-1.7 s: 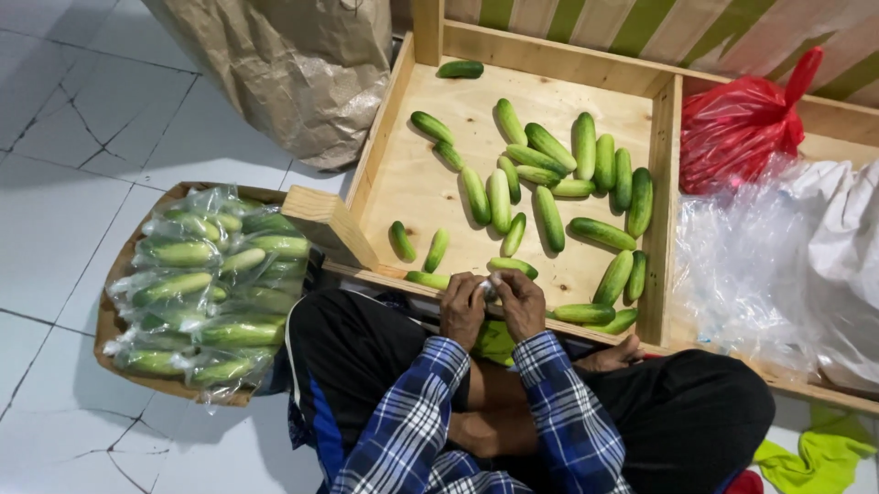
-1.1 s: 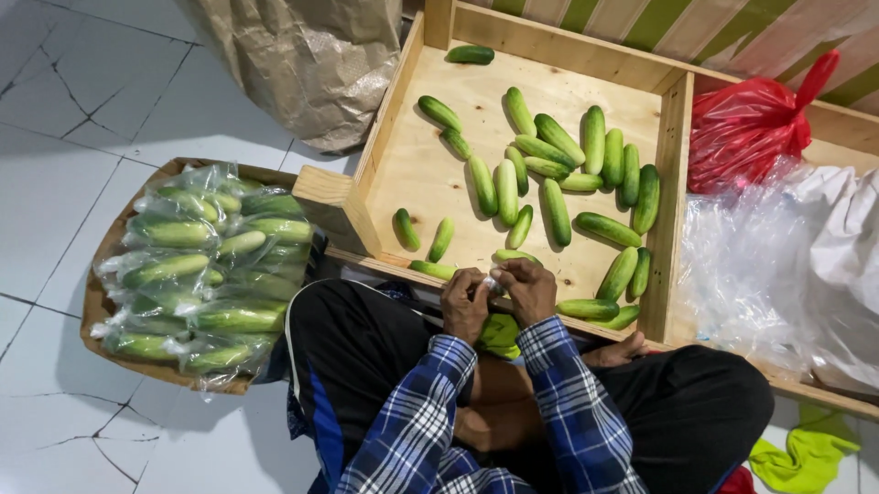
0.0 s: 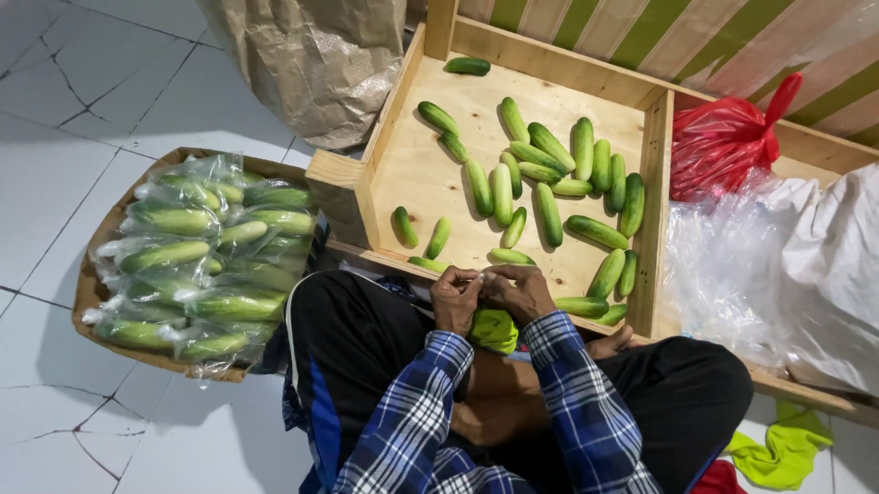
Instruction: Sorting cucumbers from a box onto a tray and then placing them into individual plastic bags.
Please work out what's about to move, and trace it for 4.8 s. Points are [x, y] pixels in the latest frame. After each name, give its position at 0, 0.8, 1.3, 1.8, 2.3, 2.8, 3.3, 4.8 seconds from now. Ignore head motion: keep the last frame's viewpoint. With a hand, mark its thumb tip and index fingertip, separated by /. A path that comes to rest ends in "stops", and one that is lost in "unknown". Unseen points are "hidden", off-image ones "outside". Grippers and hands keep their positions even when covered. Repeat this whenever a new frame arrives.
cucumber in a tied clear bag: [485, 284] [485, 285] [485, 286] [484, 286] [485, 285] [479, 285] [483, 290] [253, 275]
left hand: [481, 277]/[476, 274] [485, 279]/[483, 272] [483, 278]/[484, 270] [480, 278]/[481, 272] [482, 280]/[479, 275] [471, 281]/[472, 279] [465, 283]/[466, 280] [215, 273]/[205, 270]
right hand: [479, 278]/[477, 272] [483, 279]/[482, 276] [481, 281]/[482, 282] [484, 276]/[482, 277] [486, 276]/[483, 273] [479, 277]/[487, 269] [481, 297]/[489, 260] [277, 288]/[268, 260]

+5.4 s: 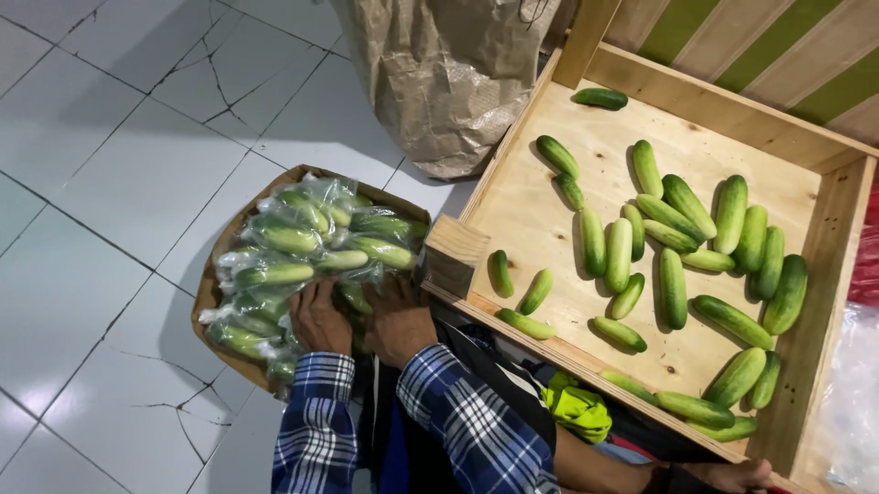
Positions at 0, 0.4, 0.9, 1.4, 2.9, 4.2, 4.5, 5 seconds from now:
cucumber in a tied clear bag: [354, 294] [355, 295] [365, 308] stops
green cucumber: [618, 333] [618, 333] [618, 333] [618, 333] [614, 328] [612, 317] [571, 289] [621, 326]
lime green wiping cloth: [577, 408] [577, 408] [577, 408] [577, 408] [577, 408] [577, 408] [551, 393] [653, 431]
left hand: [329, 293]/[336, 282] [332, 297]/[331, 277] [350, 312]/[364, 299] [445, 339]/[459, 332] [607, 358]/[625, 327] [616, 328]/[602, 312] [574, 290]/[573, 286] [617, 318]/[621, 302]
right hand: [364, 324]/[363, 286] [364, 320]/[371, 275] [385, 317]/[391, 306] [437, 340]/[439, 318] [610, 358]/[621, 317] [588, 414]/[593, 388] [570, 410]/[560, 387] [642, 445]/[666, 416]

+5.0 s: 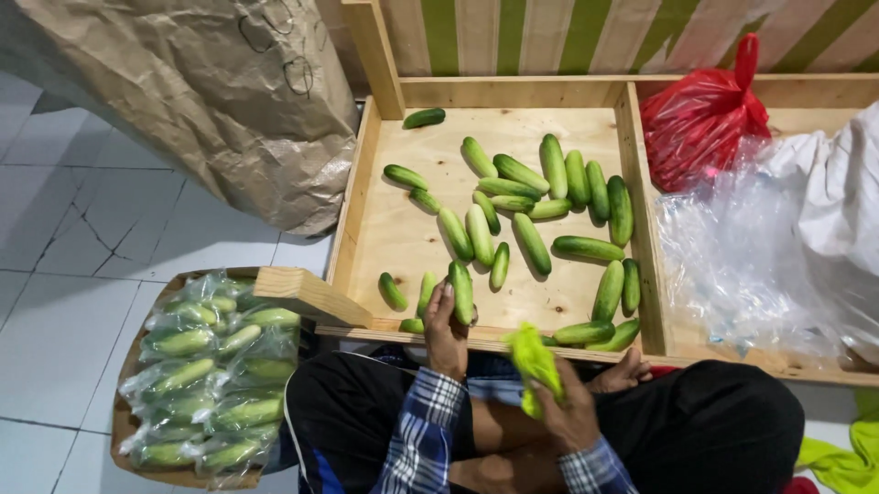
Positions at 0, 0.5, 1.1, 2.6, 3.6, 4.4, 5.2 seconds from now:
green cucumber: [461, 292] [530, 332] [520, 374] [515, 370] [511, 359] [502, 357] [586, 322]
lime green wiping cloth: [536, 366] [530, 373] [531, 360] [525, 383] [526, 405] [518, 355] [493, 370]
left hand: [451, 287]/[458, 273] [504, 338]/[513, 312] [496, 349]/[520, 345] [494, 351]/[508, 342] [494, 346]/[502, 355] [486, 340]/[502, 330] [597, 313]/[587, 297]
right hand: [533, 382]/[543, 349] [534, 392]/[533, 365] [546, 385]/[537, 356] [530, 413]/[534, 387] [517, 429]/[521, 398] [514, 373]/[511, 358] [616, 322]/[616, 318]

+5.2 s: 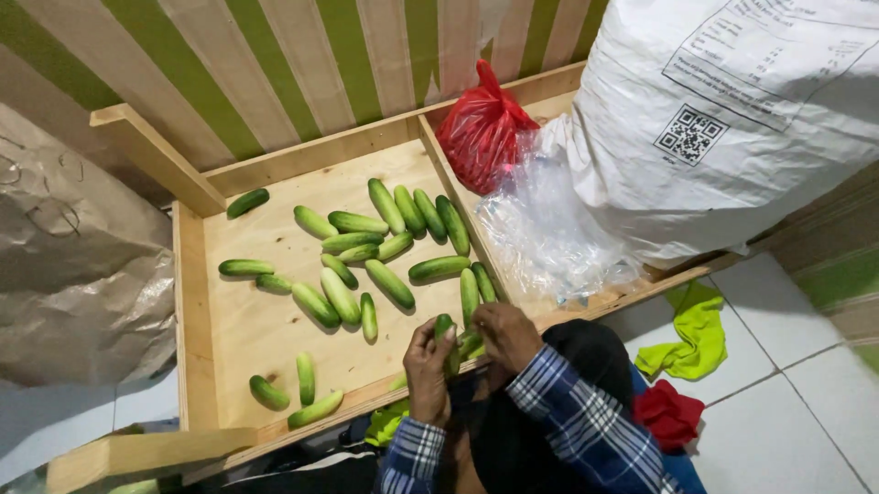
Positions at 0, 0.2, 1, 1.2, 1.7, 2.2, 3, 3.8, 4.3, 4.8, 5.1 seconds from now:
green cucumber: [446, 343] [477, 294] [516, 269] [518, 272] [514, 264] [461, 291] [428, 362] [417, 366] [406, 362] [401, 380] [419, 380]
small clear plastic bag: hidden hidden hidden [549, 256] [511, 231] [422, 273] [387, 366] [353, 364] [368, 376] [371, 384] [374, 384]
left hand: [453, 330]/[443, 319] [493, 288]/[478, 278] [522, 250]/[513, 257] [521, 253]/[514, 258] [517, 223]/[518, 249] [440, 261]/[458, 275] [402, 353]/[397, 325] [343, 374]/[339, 369] [371, 381]/[364, 364] [368, 384]/[364, 379] [369, 397]/[369, 389]
right hand: [480, 327]/[477, 324] [511, 287]/[513, 282] [544, 268]/[552, 259] [547, 264]/[546, 264] [520, 258]/[514, 251] [458, 290]/[461, 268] [420, 367]/[413, 339] [396, 379]/[399, 354] [390, 368]/[376, 353] [376, 393]/[373, 357] [395, 380]/[389, 360]

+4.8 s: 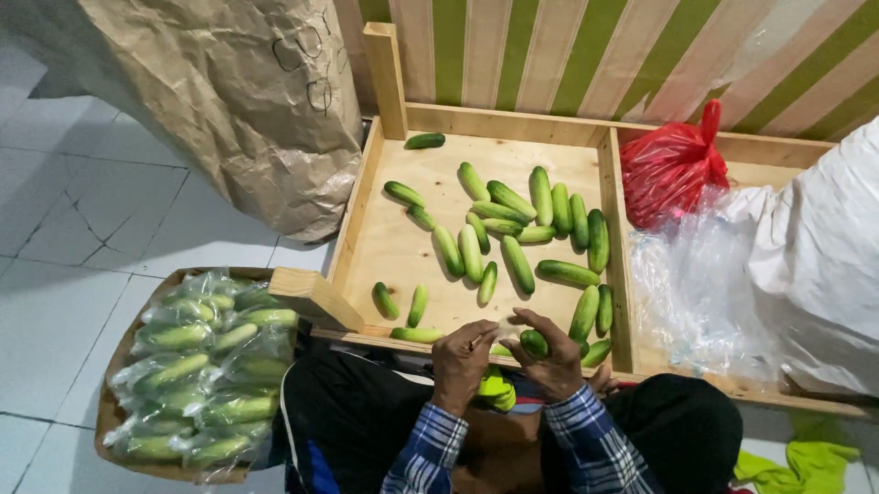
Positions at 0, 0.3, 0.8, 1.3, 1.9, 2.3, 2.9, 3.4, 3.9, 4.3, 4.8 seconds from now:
green cucumber: [534, 343] [546, 351] [544, 351] [535, 344] [554, 339] [535, 328] [510, 328] [500, 351] [500, 347] [512, 346] [507, 339]
small clear plastic bag: [503, 333] [505, 334] [505, 337] [490, 309] [495, 339] [503, 345] [505, 332] [501, 340] [506, 336] [514, 335] [517, 328]
left hand: [496, 333]/[496, 327] [498, 343]/[500, 336] [486, 341]/[494, 336] [497, 337]/[492, 339] [477, 331]/[487, 324] [496, 324]/[498, 319] [503, 313]/[505, 309] [500, 316]/[500, 312] [491, 326]/[495, 309] [499, 322]/[502, 317] [488, 322]/[513, 315]
right hand: [506, 342]/[519, 313] [523, 341]/[528, 322] [520, 344]/[523, 321] [515, 338]/[515, 323] [550, 336]/[548, 307] [531, 337]/[541, 309] [514, 339]/[510, 313] [498, 358]/[498, 335] [525, 337]/[523, 338] [538, 333]/[531, 331] [544, 327]/[553, 309]

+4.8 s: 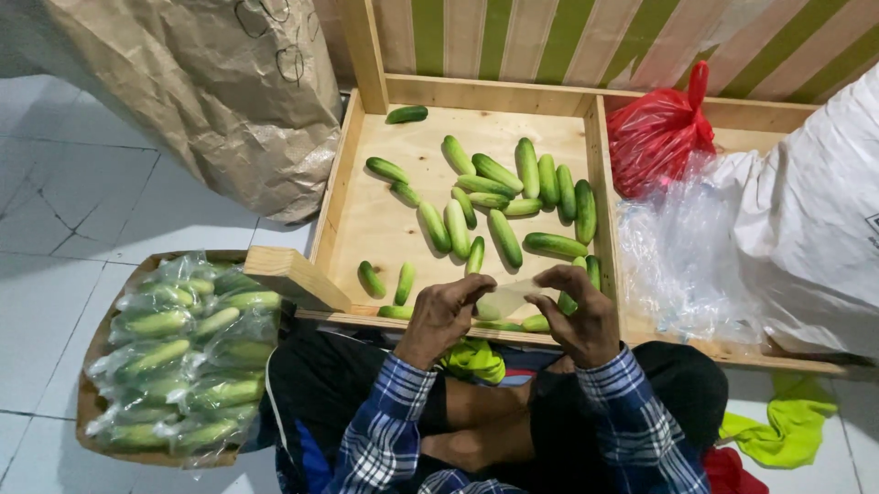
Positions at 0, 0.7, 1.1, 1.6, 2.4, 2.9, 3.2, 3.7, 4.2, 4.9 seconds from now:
green cucumber: [494, 310] [511, 314] [505, 318] [508, 319] [505, 318] [503, 321] [500, 323] [508, 320] [506, 334] [495, 346]
small clear plastic bag: [504, 299] [507, 306] [504, 307] [510, 309] [507, 308] [505, 312] [503, 314] [513, 310] [509, 325] [504, 336]
left hand: [474, 294]/[499, 286] [481, 292]/[489, 285] [480, 292]/[485, 286] [513, 299]/[507, 290] [512, 289]/[509, 287] [518, 295]/[518, 293] [522, 298]/[517, 286] [509, 305]/[510, 295] [514, 315]/[518, 301] [508, 330]/[500, 317]
right hand: [531, 298]/[540, 279] [525, 298]/[532, 294] [529, 295]/[534, 289] [525, 297]/[532, 291] [513, 304]/[516, 292] [519, 300]/[521, 288] [516, 301]/[517, 284] [529, 297]/[533, 289] [519, 319]/[521, 308] [520, 334]/[534, 303]

